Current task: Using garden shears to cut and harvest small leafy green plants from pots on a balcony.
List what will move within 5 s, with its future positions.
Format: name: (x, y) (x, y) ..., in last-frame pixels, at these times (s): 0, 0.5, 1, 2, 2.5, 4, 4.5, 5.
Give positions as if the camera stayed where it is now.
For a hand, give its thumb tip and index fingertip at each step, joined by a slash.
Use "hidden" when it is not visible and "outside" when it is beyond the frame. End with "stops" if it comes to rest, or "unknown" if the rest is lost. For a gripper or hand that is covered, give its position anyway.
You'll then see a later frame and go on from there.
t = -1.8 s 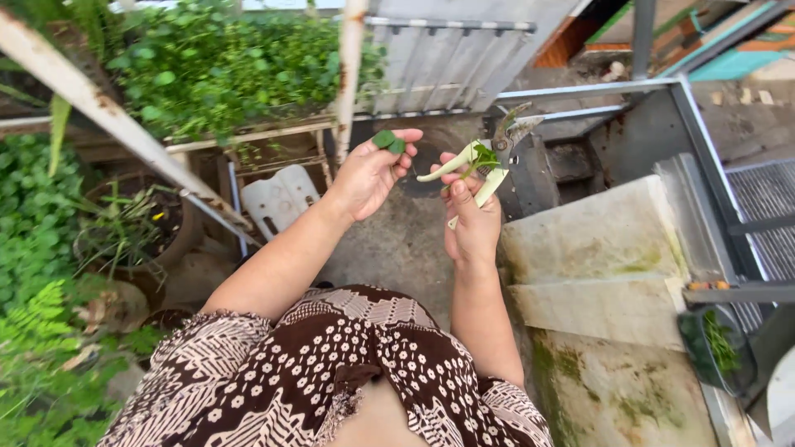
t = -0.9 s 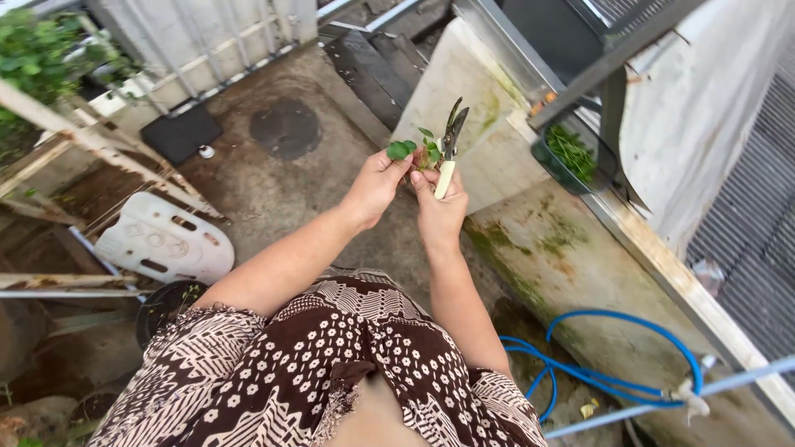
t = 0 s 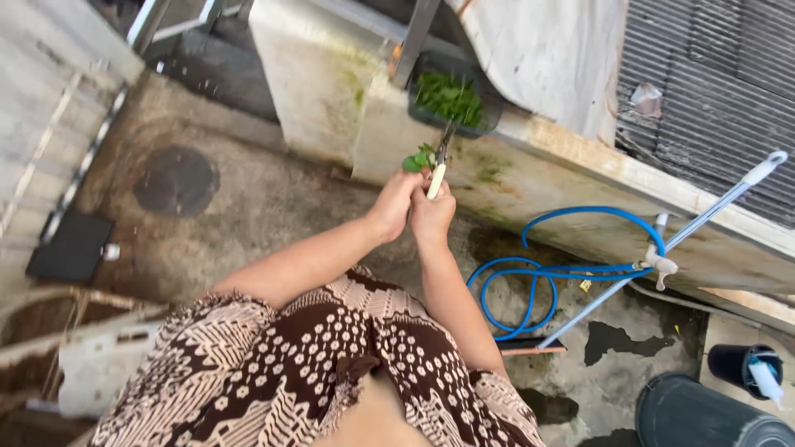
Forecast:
garden shears with cream handles: (441, 161) (481, 124) (480, 114) (239, 138) (47, 191) outside outside outside
left hand: (417, 172)/(427, 172) (414, 105)/(413, 105) (405, 96)/(405, 81) (135, 138)/(120, 119) outside outside outside outside
right hand: (416, 182)/(422, 174) (455, 141)/(457, 138) (453, 127)/(453, 123) (231, 164)/(229, 166) (60, 219)/(61, 221) outside outside outside

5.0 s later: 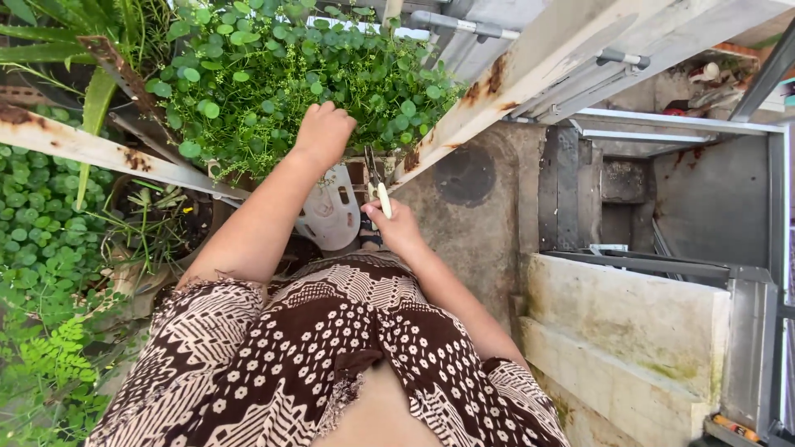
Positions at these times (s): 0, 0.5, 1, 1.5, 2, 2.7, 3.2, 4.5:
garden shears with cream handles: (378, 185) (372, 184) (378, 183) (382, 189) (383, 211) (401, 246) (426, 241) (552, 293)
sprig of round green leaves: hidden hidden (323, 123) (341, 142) (356, 171) (384, 217) (398, 231) (533, 305)
left hand: (339, 133)/(346, 131) (331, 126)/(330, 122) (318, 120)/(317, 118) (340, 148)/(338, 141) (354, 176)/(353, 168) (382, 222)/(385, 215) (395, 235)/(397, 229) (529, 310)/(533, 305)
right hand: (367, 209)/(366, 209) (362, 209)/(365, 209) (368, 210)/(367, 210) (371, 215)/(369, 214) (371, 234)/(367, 234) (384, 266)/(380, 265) (403, 261)/(401, 257) (524, 314)/(522, 308)

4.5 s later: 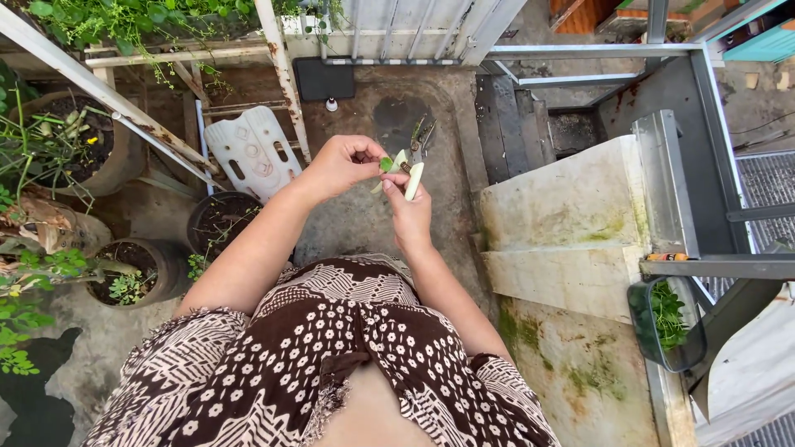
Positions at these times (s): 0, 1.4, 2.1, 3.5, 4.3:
garden shears with cream handles: (411, 160) (330, 100) (267, 83) (183, 30) (179, 23)
sprig of round green leaves: (386, 164) (261, 65) hidden hidden hidden
left hand: (382, 169)/(385, 164) (269, 73)/(264, 67) (210, 27)/outside outside outside
right hand: (386, 183)/(385, 177) (317, 122)/(315, 122) (256, 107)/(257, 110) (186, 34)/(189, 55) (181, 18)/(188, 43)

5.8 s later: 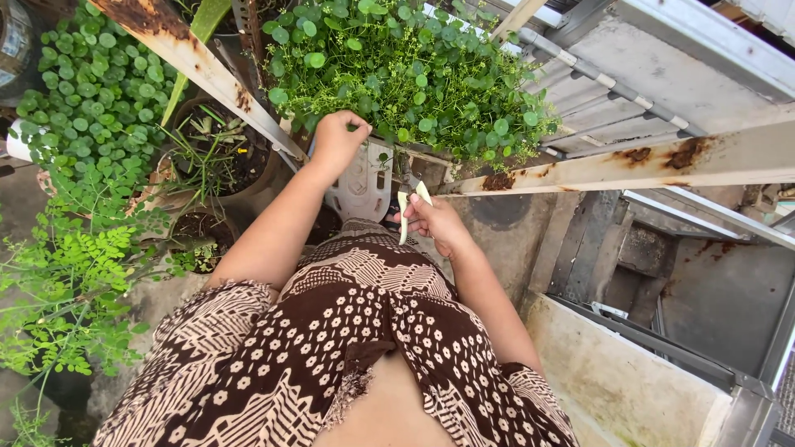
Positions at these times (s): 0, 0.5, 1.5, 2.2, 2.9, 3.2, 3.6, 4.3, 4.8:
garden shears with cream handles: (410, 194) (406, 193) (386, 162) (376, 146) (390, 162) (391, 157) (389, 156) (394, 153) (370, 137)
left hand: (366, 127)/(362, 124) (361, 118)/(363, 125) (354, 113)/(349, 112) (353, 111)/(346, 113) (366, 106)/(362, 79) (366, 100)/(363, 92) (362, 103)/(359, 102) (359, 93)/(358, 93) (333, 85)/(328, 99)
right hand: (414, 196)/(407, 213) (411, 196)/(405, 213) (393, 161)/(387, 182) (384, 143)/(380, 164) (404, 165)/(395, 184) (403, 160)/(395, 181) (402, 159)/(393, 178) (408, 155)/(398, 176) (383, 135)/(377, 157)

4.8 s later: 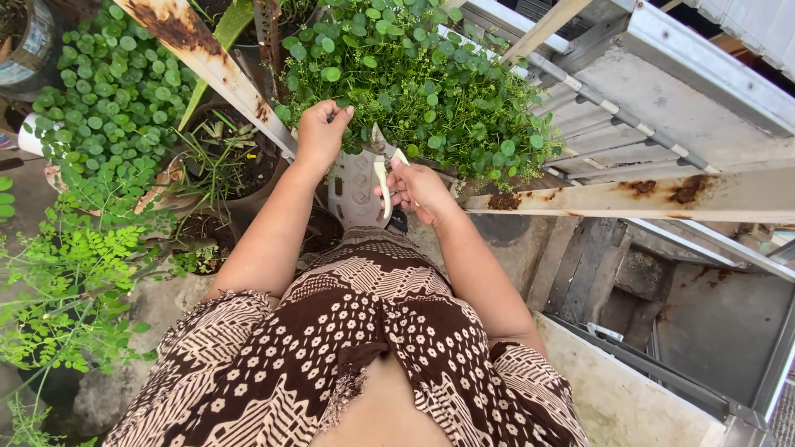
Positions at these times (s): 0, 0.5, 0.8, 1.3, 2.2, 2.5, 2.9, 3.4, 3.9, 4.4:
garden shears with cream handles: (384, 160) (364, 151) (356, 139) (359, 138) (384, 179) (403, 212) (443, 263) (442, 308) (484, 419) outside
sprig of round green leaves: hidden hidden hidden hidden (344, 129) (377, 152) (441, 204) (457, 263) (507, 389) outside
left hand: (351, 109)/(345, 121) (337, 102)/(328, 118) (330, 99)/(324, 113) (327, 100)/(319, 116) (343, 98)/(343, 107) (384, 126)/(378, 136) (448, 190)/(442, 196) (468, 249)/(464, 255) (517, 382)/(509, 383) outside
right hand: (397, 159)/(390, 180) (374, 151)/(372, 174) (365, 140)/(365, 162) (365, 136)/(363, 158) (395, 176)/(383, 197) (414, 210)/(401, 226) (448, 276)/(431, 281) (434, 316)/(422, 317) (477, 427)/(466, 418) outside

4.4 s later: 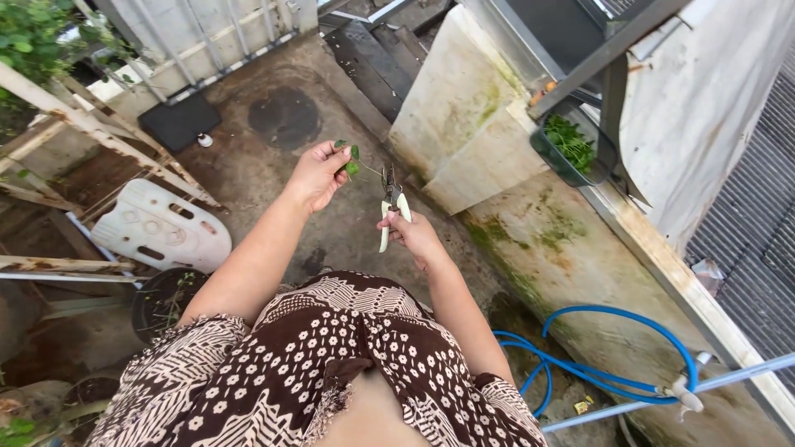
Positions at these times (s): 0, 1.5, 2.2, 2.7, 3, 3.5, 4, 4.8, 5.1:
garden shears with cream handles: (393, 202) (529, 199) (526, 199) (526, 187) (493, 178) (430, 183) (324, 201) (222, 200) (207, 197)
sprig of round green leaves: (350, 159) (527, 120) hidden hidden hidden hidden hidden hidden hidden
left hand: (349, 148)/(347, 153) (533, 118)/(528, 125) (527, 134)/(532, 118) (512, 128)/(514, 125) (465, 130)/(467, 127) (397, 143)/(398, 144) (296, 166)/(297, 165) (210, 178)/(215, 178) (202, 183)/(201, 185)
right hand: (389, 214)/(383, 219) (524, 206)/(513, 211) (520, 206)/(511, 212) (516, 202)/(509, 206) (484, 194)/(477, 198) (425, 206)/(421, 212) (322, 222)/(320, 227) (227, 225)/(228, 230) (213, 222)/(216, 227)

